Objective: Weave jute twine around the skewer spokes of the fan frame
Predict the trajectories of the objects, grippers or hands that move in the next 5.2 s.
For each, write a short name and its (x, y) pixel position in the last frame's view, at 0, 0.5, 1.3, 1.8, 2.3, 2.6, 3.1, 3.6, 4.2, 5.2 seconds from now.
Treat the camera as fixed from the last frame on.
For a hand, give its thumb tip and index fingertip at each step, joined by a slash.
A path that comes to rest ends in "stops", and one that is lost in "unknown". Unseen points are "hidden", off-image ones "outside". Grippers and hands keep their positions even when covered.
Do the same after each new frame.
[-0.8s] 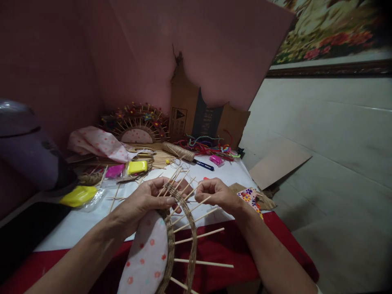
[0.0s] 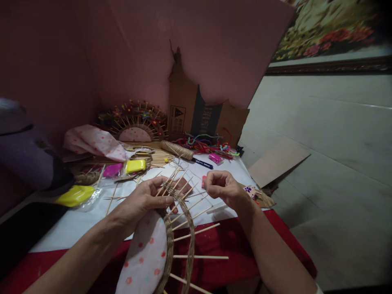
semicircular fan frame with skewer spokes and dotted fabric: (164, 238) (165, 237) (168, 233) (169, 228) (171, 225) (173, 229) (172, 226) stops
jute twine strand: (204, 187) (196, 195) (188, 195) (187, 192) (186, 192) (187, 193) (190, 191) (187, 191) (201, 183) (194, 200)
left hand: (179, 200)/(181, 188) (175, 196)/(177, 185) (169, 189)/(169, 176) (167, 186)/(167, 176) (167, 185)/(168, 176) (171, 193)/(177, 182) (170, 189)/(174, 179) (169, 189)/(175, 177) (168, 188)/(171, 176) (164, 185)/(168, 172)
right hand: (208, 191)/(211, 192) (199, 206)/(203, 206) (190, 204)/(189, 203) (191, 191)/(187, 200) (186, 192)/(182, 201) (186, 194)/(184, 201) (192, 195)/(189, 197) (193, 197)/(189, 193) (204, 181)/(205, 184) (197, 208)/(197, 206)

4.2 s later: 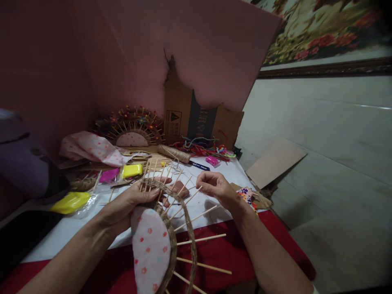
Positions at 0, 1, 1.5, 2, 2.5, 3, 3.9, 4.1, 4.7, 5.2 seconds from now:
semicircular fan frame with skewer spokes and dotted fabric: (166, 231) (167, 229) (163, 224) (161, 223) (160, 226) (161, 221) (159, 217) (159, 215) (157, 207) (161, 207)
jute twine strand: (195, 186) (190, 203) (187, 202) (201, 185) (195, 190) (191, 202) (192, 203) (192, 197) (191, 197) (188, 202)
left hand: (162, 192)/(166, 180) (158, 189)/(163, 176) (151, 186)/(154, 181) (151, 187)/(154, 177) (152, 188)/(155, 177) (151, 186)/(153, 175) (149, 184)/(151, 172) (146, 182)/(148, 172) (137, 177)/(140, 170) (138, 177)/(142, 171)
right hand: (198, 184)/(200, 187) (192, 211)/(193, 209) (194, 207)/(190, 202) (202, 184)/(207, 187) (195, 188)/(199, 192) (194, 204)/(196, 203) (196, 200)/(194, 204) (195, 199)/(194, 201) (195, 195)/(193, 198) (190, 202)/(190, 207)

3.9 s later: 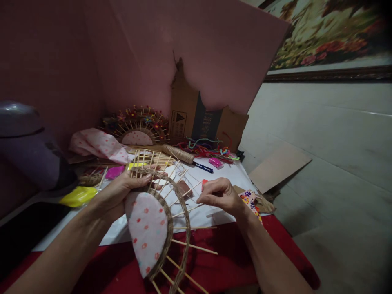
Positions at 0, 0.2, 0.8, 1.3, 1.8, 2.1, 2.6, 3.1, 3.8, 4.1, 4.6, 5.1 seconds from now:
semicircular fan frame with skewer spokes and dotted fabric: (164, 214) (164, 213) (163, 205) (166, 204) (168, 204) (170, 201) (176, 185) (167, 181) (166, 181) (166, 178) (166, 179) (163, 177)
jute twine strand: (197, 202) (197, 196) (195, 196) (192, 200) (191, 202) (191, 196) (197, 185) (193, 187) (187, 190) stops
left hand: (155, 181)/(157, 170) (153, 180)/(155, 170) (144, 174)/(147, 167) (145, 174)/(149, 168) (148, 174)/(152, 166) (147, 168)/(158, 172) (166, 185)/(173, 182) (166, 189)/(170, 182) (157, 193)/(164, 181) (156, 194)/(167, 180) (157, 191)/(167, 178) (152, 188)/(160, 174)
right hand: (201, 199)/(198, 204) (200, 198)/(199, 200) (200, 194)/(198, 197) (195, 201)/(194, 205) (192, 201)/(184, 205) (192, 194)/(187, 199) (198, 184)/(193, 187) unknown

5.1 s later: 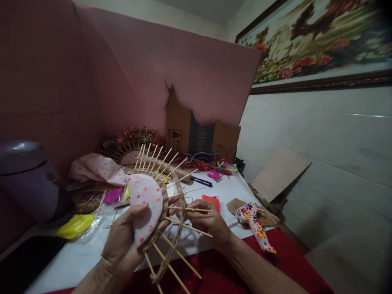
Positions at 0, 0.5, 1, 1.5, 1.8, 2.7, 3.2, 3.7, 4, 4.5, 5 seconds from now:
semicircular fan frame with skewer spokes and dotted fabric: (161, 198) (161, 197) (158, 193) (151, 187) (151, 186) (146, 185) (149, 188) (151, 188) (150, 187) (147, 185) (138, 182)
jute twine strand: (186, 211) (185, 210) (185, 207) (187, 209) (189, 209) (180, 223) stops
left hand: (150, 211)/(159, 195) (158, 214)/(166, 196) (155, 207)/(160, 191) (148, 204)/(155, 189) (148, 203)/(154, 190) (144, 198)/(148, 183) (147, 201)/(153, 188) (148, 200)/(155, 189) (148, 199)/(155, 188) (145, 197)/(151, 186) (139, 193)/(143, 180)
right hand: (188, 215)/(188, 213) (187, 217)/(186, 212) (186, 214)/(186, 210) (188, 211)/(185, 216) (192, 214)/(187, 219) (189, 230)/(181, 232) (183, 228)/(177, 235) (181, 231)/(174, 231) (178, 234)/(176, 238) (179, 233)/(178, 245) (185, 232)/(179, 232)

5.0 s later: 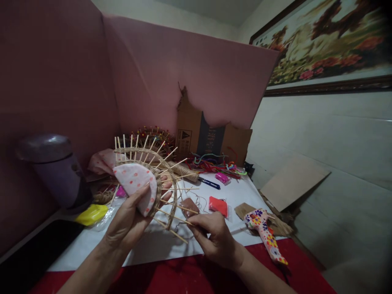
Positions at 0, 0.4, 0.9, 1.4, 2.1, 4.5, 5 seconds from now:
semicircular fan frame with skewer spokes and dotted fabric: (150, 177) (153, 177) (157, 175) (154, 176) (155, 180) (206, 249) (207, 251)
jute twine strand: (187, 221) (192, 215) (191, 215) (183, 224) (183, 222) (194, 206) (197, 204)
left hand: (151, 188)/(154, 176) (154, 190)/(158, 181) (162, 191)/(164, 182) (156, 189)/(163, 183) (149, 187)/(157, 179) (180, 255)/(203, 240) (186, 254)/(207, 241)
right hand: (193, 230)/(186, 229) (197, 221)/(193, 221) (196, 220)/(192, 221) (191, 232)/(182, 228) (188, 228)/(182, 229) (213, 199)/(198, 201) (227, 198)/(221, 196)

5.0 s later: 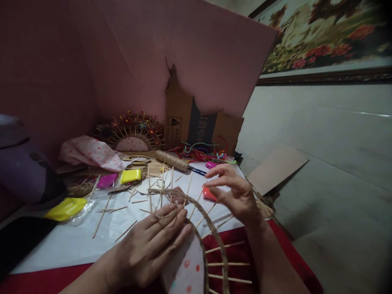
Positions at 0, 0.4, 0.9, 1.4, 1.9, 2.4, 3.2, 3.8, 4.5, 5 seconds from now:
semicircular fan frame with skewer spokes and dotted fabric: (193, 241) (195, 243) (195, 242) (195, 241) (193, 232) (192, 229) (114, 161) (138, 173) (152, 179) (147, 176)
jute twine strand: (184, 194) (189, 199) (188, 198) (188, 198) (218, 179) (186, 190) (181, 196) (173, 212) stops
left hand: (171, 245)/(193, 231) (173, 246)/(195, 231) (173, 246)/(195, 233) (173, 245)/(195, 231) (169, 227)/(188, 216) (168, 225)/(181, 212) (146, 189)/(143, 175) (149, 194)/(151, 183) (158, 205)/(161, 190) (154, 189)/(162, 189)
right hand: (215, 187)/(209, 185) (195, 203)/(191, 202) (194, 200)/(192, 200) (193, 199)/(191, 199) (225, 168)/(222, 170) (188, 197)/(186, 190) (185, 193)/(184, 199) (179, 207)/(167, 222) (171, 211)/(162, 208) (172, 209)/(162, 204)

